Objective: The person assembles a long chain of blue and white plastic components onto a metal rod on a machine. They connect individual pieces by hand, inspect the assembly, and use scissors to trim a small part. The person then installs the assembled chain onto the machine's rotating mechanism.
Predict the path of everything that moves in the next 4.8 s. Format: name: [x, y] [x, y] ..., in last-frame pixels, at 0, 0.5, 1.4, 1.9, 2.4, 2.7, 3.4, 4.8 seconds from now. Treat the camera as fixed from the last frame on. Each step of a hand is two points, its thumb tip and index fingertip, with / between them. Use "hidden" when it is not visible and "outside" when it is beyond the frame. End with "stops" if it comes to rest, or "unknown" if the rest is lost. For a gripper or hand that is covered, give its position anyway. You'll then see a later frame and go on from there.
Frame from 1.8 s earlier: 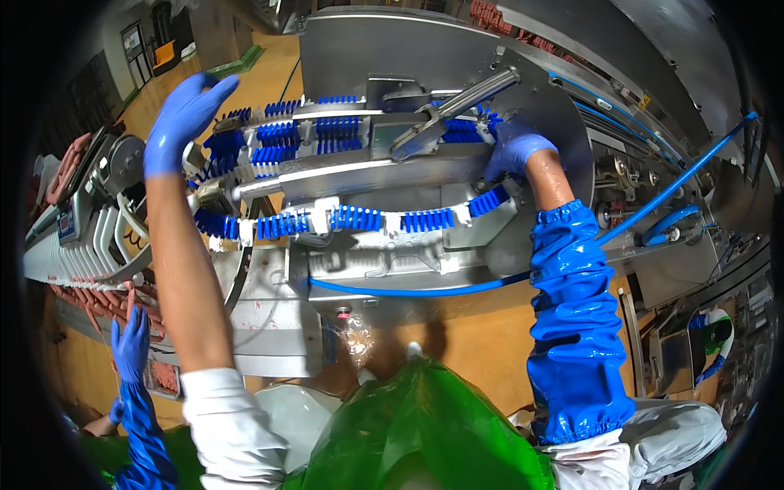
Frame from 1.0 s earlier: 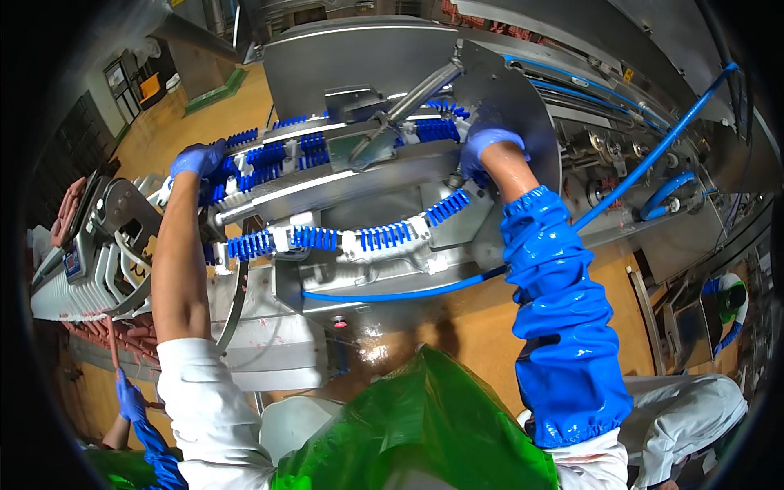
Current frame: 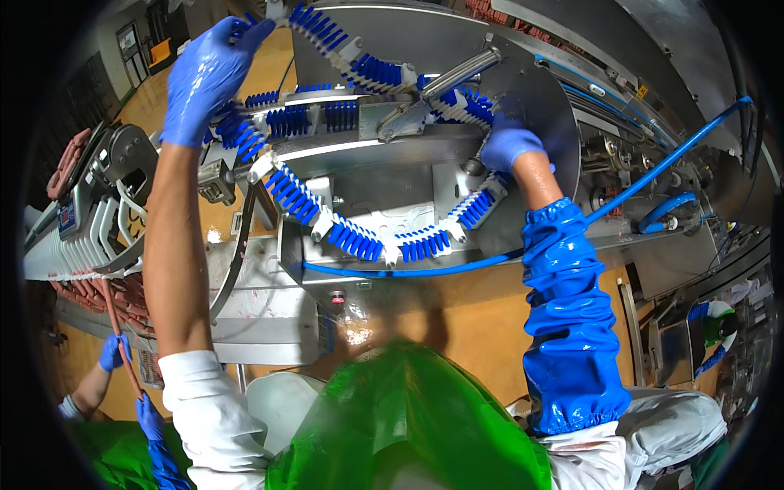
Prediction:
blue and white plastic chain loop: [349, 171] [383, 125] [205, 341] [251, 346] [258, 328] stops
blue and white plastic chain loop: [312, 110] [312, 110] [312, 110] [312, 110] [312, 110] [312, 110] [312, 110] [329, 120]
left hand: [265, 29]/[241, 31] [198, 42]/[189, 49] [268, 407]/[265, 400] [318, 422]/[315, 420] [319, 432]/[316, 432] [330, 428]/[325, 430] [290, 405]/[286, 412] [237, 99]/[221, 117]
right hand: [492, 151]/[501, 124] [560, 25]/[568, 26] [132, 266]/[120, 263] [255, 344]/[250, 339] [277, 366]/[277, 335] [287, 369]/[289, 353] [240, 341]/[234, 331] [410, 282]/[403, 275]

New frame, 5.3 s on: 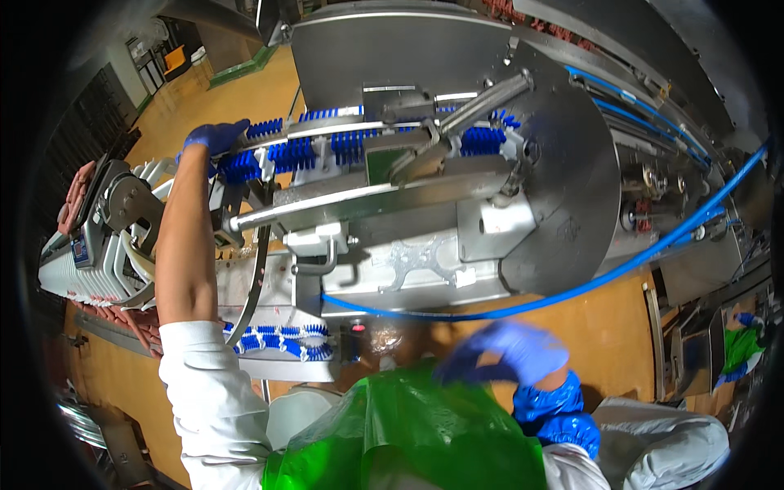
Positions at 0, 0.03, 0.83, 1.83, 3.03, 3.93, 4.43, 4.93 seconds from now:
blue and white plastic chain loop: [337, 141] [335, 142] [445, 138] [324, 135] [334, 132] [291, 43] [572, 363] [576, 363]
steel lever handle: [451, 98] [451, 98] [497, 88] [439, 64] [439, 64] [439, 64] hidden hidden
left hand: [248, 121]/[231, 129] [246, 121]/[228, 129] [498, 97]/[468, 96] [242, 119]/[231, 124] [248, 121]/[230, 150] [154, 90]/[158, 97] [447, 409]/[445, 239] [628, 359]/[626, 334]
right hand: [467, 367]/[460, 362] [476, 334]/[467, 326] [547, 289]/[559, 248] [496, 110]/[498, 104] [494, 76]/[499, 75] unknown

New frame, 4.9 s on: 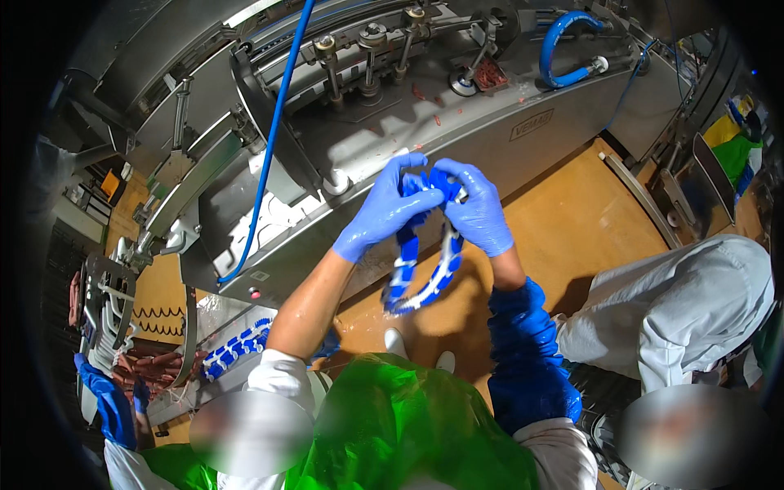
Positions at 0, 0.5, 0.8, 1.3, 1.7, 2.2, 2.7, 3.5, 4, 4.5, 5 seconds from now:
blue and white plastic chain loop: [425, 239] [374, 246] [343, 234] [320, 274] [311, 297] [286, 310] [342, 268] [404, 361] [394, 352] [425, 348] [415, 344]
small white plastic clip: [296, 217] [296, 217] [296, 217] [296, 217] [301, 224] [329, 280] [344, 217] hidden hidden hidden hidden
left hand: [434, 197]/[429, 174] [351, 229]/[367, 229] [341, 231]/[353, 232] [305, 264]/[317, 264] [273, 294]/[296, 288] [301, 313]/[297, 300] [322, 289]/[300, 251] [377, 343]/[411, 341] [370, 343]/[410, 324] [396, 365]/[421, 357] [299, 304]/[337, 352]
right hand: [435, 206]/[436, 161] [381, 227]/[367, 212] [370, 173]/[365, 167] [368, 181]/[364, 176] [308, 233]/[300, 220] [325, 286]/[312, 264] [337, 232]/[336, 215] [447, 356]/[434, 330] [434, 296]/[443, 299] [434, 371]/[440, 361] [488, 355]/[475, 349]

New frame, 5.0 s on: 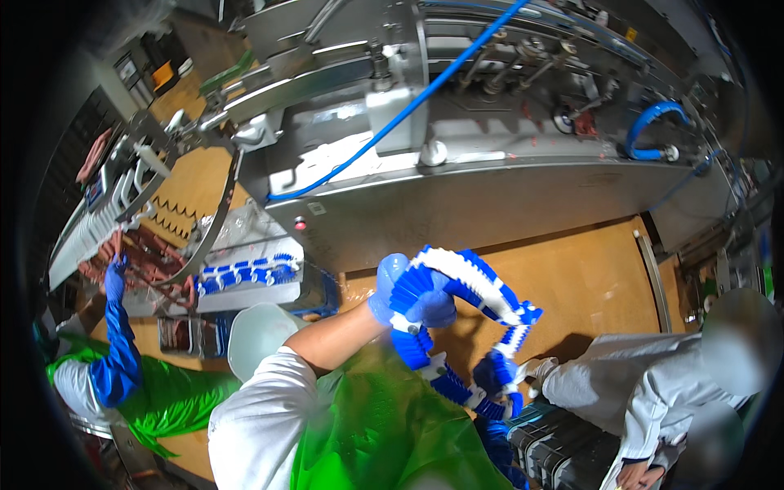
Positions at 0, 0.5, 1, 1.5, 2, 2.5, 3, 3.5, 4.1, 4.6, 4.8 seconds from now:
blue and white plastic chain loop: [466, 325] [469, 309] [461, 280] [452, 288] [466, 310] [454, 329] [466, 318] [415, 321] [390, 330] [428, 301] [434, 306]
small white plastic clip: hidden hidden hidden [514, 311] [524, 340] [484, 324] [497, 343] [428, 321] [405, 330] [429, 315] [442, 319]
left hand: [411, 240]/[423, 302] [367, 206]/[382, 228] [457, 236]/[480, 243] [485, 256]/[479, 272] [468, 283]/[476, 290] [488, 314]/[479, 325] [462, 307]/[472, 315] [408, 290]/[416, 307] [381, 313]/[399, 321] [422, 293]/[436, 297] [435, 298]/[450, 302]
right hand: [505, 361]/[495, 352] [576, 370]/[565, 355] [500, 335]/[498, 330] [488, 307]/[498, 284] [505, 338]/[509, 302] [468, 327]/[482, 304] [495, 340]/[496, 326] [425, 326]/[419, 329] [402, 344]/[399, 339] [433, 327]/[429, 317] [445, 330]/[444, 320]

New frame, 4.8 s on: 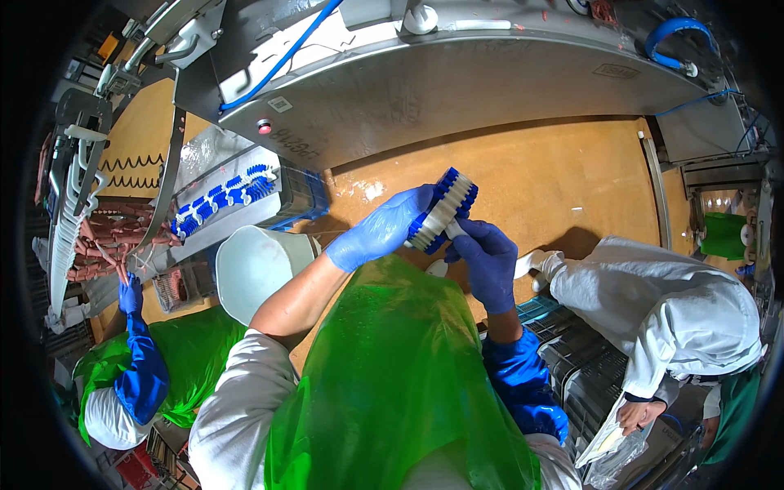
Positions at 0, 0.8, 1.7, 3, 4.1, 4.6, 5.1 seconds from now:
blue and white plastic chain loop: [441, 211] [436, 219] [391, 217] [309, 151] [258, 155] [243, 167] [235, 187]
small white plastic clip: [453, 229] [444, 229] [386, 226] [301, 155] [254, 149] [243, 161] [244, 168]
left hand: [443, 201]/[460, 202] [435, 205]/[458, 200] [366, 236]/[369, 167] [303, 154]/[257, 66] [285, 172]/[221, 59] [258, 161]/[181, 79] [248, 163]/[153, 86]
right hand: [455, 239]/[453, 226] [444, 241]/[454, 225] [392, 242]/[375, 159] [323, 171]/[295, 87] [272, 169]/[209, 51] [258, 171]/[203, 63] [276, 175]/[209, 85]

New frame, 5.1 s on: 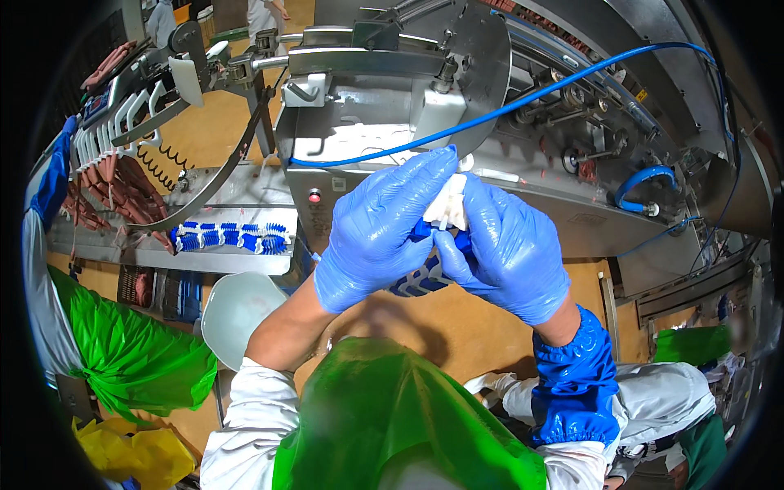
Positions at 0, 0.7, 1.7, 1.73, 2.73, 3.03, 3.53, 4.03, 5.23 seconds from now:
blue and white plastic chain loop: [439, 227] [469, 198] [487, 221] [487, 220] [437, 242] [426, 272] [396, 302] [405, 291] [423, 324]
small white plastic clip: [443, 220] [478, 189] [487, 247] [488, 242] [446, 250] [439, 272] [408, 295] [418, 297] [429, 340]
left hand: [437, 219]/[453, 161] [451, 202]/[469, 132] [481, 265]/[493, 180] [480, 262]/[492, 178] [461, 274]/[453, 205] [421, 247]/[432, 233] [385, 275]/[407, 283] [394, 271]/[408, 262] [422, 318]/[429, 298]
right hand: [448, 232]/[462, 179] [480, 196]/[493, 144] [487, 264]/[502, 166] [485, 260]/[503, 164] [452, 272]/[475, 245] [432, 288]/[444, 272] [411, 304]/[413, 296] [418, 309]/[422, 295] [438, 336]/[438, 289]

